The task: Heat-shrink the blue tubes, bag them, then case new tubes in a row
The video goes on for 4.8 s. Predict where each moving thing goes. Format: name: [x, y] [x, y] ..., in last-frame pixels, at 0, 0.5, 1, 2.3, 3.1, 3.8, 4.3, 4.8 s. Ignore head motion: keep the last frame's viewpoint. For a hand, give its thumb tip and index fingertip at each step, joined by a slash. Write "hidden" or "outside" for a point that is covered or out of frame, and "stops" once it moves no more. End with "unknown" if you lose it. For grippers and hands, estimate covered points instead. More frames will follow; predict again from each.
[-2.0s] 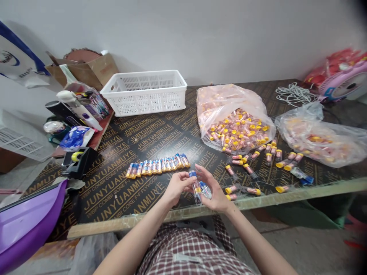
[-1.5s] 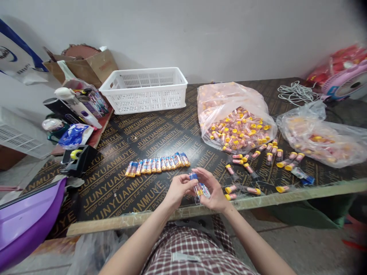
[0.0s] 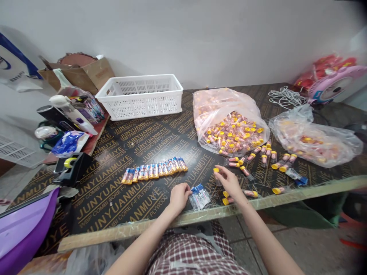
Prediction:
pink tube with yellow cap: [219, 172] [211, 179] [197, 184] [191, 199] [191, 199] [163, 166] hidden hidden
pink tube with yellow cap: [227, 193] [227, 193] [227, 193] [227, 193] [227, 193] [228, 193] [229, 192] [217, 177]
clear sleeve with blue top: [193, 196] [189, 189] [179, 181] [190, 194] [191, 195] [162, 164] hidden hidden
left hand: [191, 192]/[190, 193] [186, 185]/[181, 184] [176, 176]/[175, 179] [194, 192]/[195, 194] [194, 193]/[195, 193] [173, 163]/[165, 159] [190, 185]/[186, 184] [191, 194]/[191, 194]
right hand: [216, 173]/[215, 167] [209, 181]/[211, 177] [203, 192]/[202, 186] [198, 206]/[190, 181] [198, 208]/[193, 179] [213, 187]/[211, 174] [230, 192]/[226, 188] [216, 182]/[215, 176]

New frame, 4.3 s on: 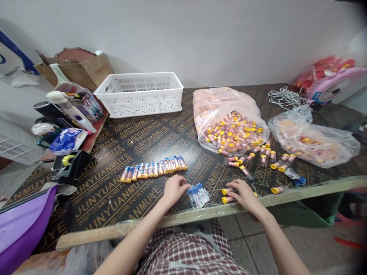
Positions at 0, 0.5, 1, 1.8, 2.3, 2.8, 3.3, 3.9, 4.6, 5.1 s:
pink tube with yellow cap: [228, 191] [217, 176] [199, 183] [186, 185] [188, 192] [190, 197] [190, 198] [158, 164] hidden hidden
pink tube with yellow cap: hidden hidden hidden hidden hidden hidden hidden hidden [211, 176] [212, 185]
clear sleeve with blue top: [192, 196] [193, 195] [182, 181] [180, 181] [186, 188] [189, 193] [189, 194] [158, 162] hidden hidden
left hand: [190, 184]/[186, 183] [191, 193]/[190, 193] [182, 184]/[176, 179] [173, 174]/[175, 179] [187, 184]/[190, 187] [192, 190]/[191, 192] [192, 191]/[192, 191] [166, 160]/[157, 157] [193, 195]/[190, 193] [189, 191]/[187, 192]
right hand: [229, 191]/[226, 187] [215, 181]/[215, 175] [203, 188]/[202, 183] [195, 194]/[192, 188] [195, 196]/[194, 177] [196, 206]/[188, 181] [197, 208]/[191, 181] [228, 161]/[233, 156] [211, 186]/[212, 172] [208, 186]/[208, 181]

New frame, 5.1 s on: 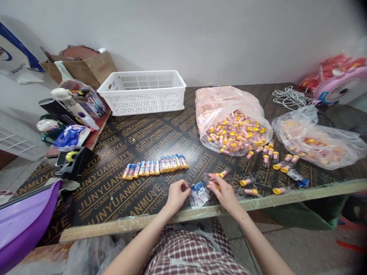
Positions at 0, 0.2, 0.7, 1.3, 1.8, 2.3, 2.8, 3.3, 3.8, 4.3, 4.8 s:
pink tube with yellow cap: [213, 184] [211, 185] [200, 186] [190, 193] [192, 197] [190, 197] [156, 165] hidden hidden hidden hidden
pink tube with yellow cap: [213, 176] [213, 176] [213, 176] [213, 176] [213, 176] [213, 176] [213, 176] [212, 178] [211, 183] [200, 183] [191, 187]
clear sleeve with blue top: [193, 194] [188, 184] [183, 179] [189, 189] [191, 193] [190, 193] [156, 162] hidden hidden hidden hidden
clear sleeve with blue top: hidden hidden hidden hidden hidden hidden hidden [193, 197] [193, 194] [184, 180] [184, 181]
left hand: [190, 189]/[188, 190] [187, 184]/[181, 180] [178, 175]/[178, 180] [191, 185]/[191, 185] [195, 192]/[195, 191] [194, 193]/[194, 192] [163, 159]/[155, 156] [193, 194]/[192, 191] [188, 191]/[188, 192] [181, 177]/[180, 177] [176, 173]/[176, 179]
right hand: [210, 185]/[209, 180] [207, 185]/[206, 182] [203, 192]/[201, 185] [197, 199]/[194, 178] [199, 207]/[190, 182] [196, 207]/[190, 180] [201, 187]/[204, 168] [211, 178]/[212, 177] [207, 183]/[204, 179] [206, 190]/[203, 183] [200, 196]/[195, 187]

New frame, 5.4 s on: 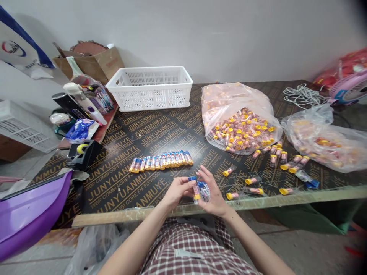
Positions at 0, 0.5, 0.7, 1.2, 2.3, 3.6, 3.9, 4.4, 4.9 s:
pink tube with yellow cap: [196, 192] [197, 194] [196, 193] [159, 162] hidden hidden hidden hidden hidden
pink tube with yellow cap: [228, 172] [228, 172] [228, 172] [228, 172] [215, 173] [191, 180] [194, 188] [196, 192] [194, 189]
clear sleeve with blue top: [194, 188] [196, 190] [196, 189] [160, 159] hidden hidden hidden hidden hidden
clear sleeve with blue top: hidden hidden hidden hidden [196, 192] [187, 177] [193, 184] [195, 188] [193, 186]
left hand: [197, 182]/[198, 185] [200, 187]/[201, 187] [199, 186]/[200, 188] [169, 159]/[163, 162] [194, 188]/[192, 188] [184, 171]/[185, 172] [195, 180]/[195, 181] [199, 187]/[199, 187] [197, 185]/[197, 185]
right hand: [201, 197]/[199, 172] [203, 202]/[194, 178] [203, 202]/[195, 177] [206, 188]/[213, 164] [212, 177]/[211, 165] [201, 191]/[196, 185] [201, 193]/[199, 174] [201, 199]/[196, 175] [197, 197]/[194, 174]

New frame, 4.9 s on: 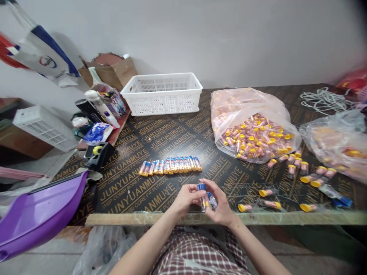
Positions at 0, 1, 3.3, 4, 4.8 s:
left hand: [207, 194]/[207, 193] [204, 195]/[201, 192] [222, 171]/[219, 166] [228, 155]/[223, 147] [227, 159]/[223, 152]
right hand: [207, 205]/[204, 181] [255, 191]/[257, 188] [291, 151]/[288, 152] [290, 145]/[291, 147] [301, 175]/[301, 171]

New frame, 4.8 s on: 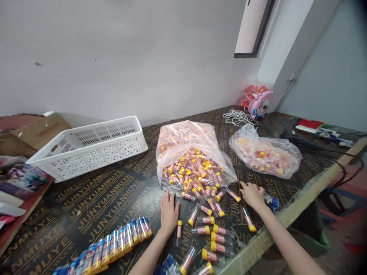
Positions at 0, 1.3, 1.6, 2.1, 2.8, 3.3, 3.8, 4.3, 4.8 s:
pink tube with yellow cap: hidden hidden [170, 232] [168, 236] outside outside outside outside outside
clear sleeve with blue top: hidden outside outside outside [124, 274] outside outside outside outside
left hand: [178, 201]/[175, 193] outside outside outside [112, 273]/[118, 274] outside outside outside [83, 268]/outside
right hand: [242, 189]/[241, 184] [203, 220]/[200, 209] [168, 233]/[164, 224] [166, 241]/[166, 229] outside outside/[136, 263] outside/[129, 273] outside/[129, 272] outside/[155, 249]

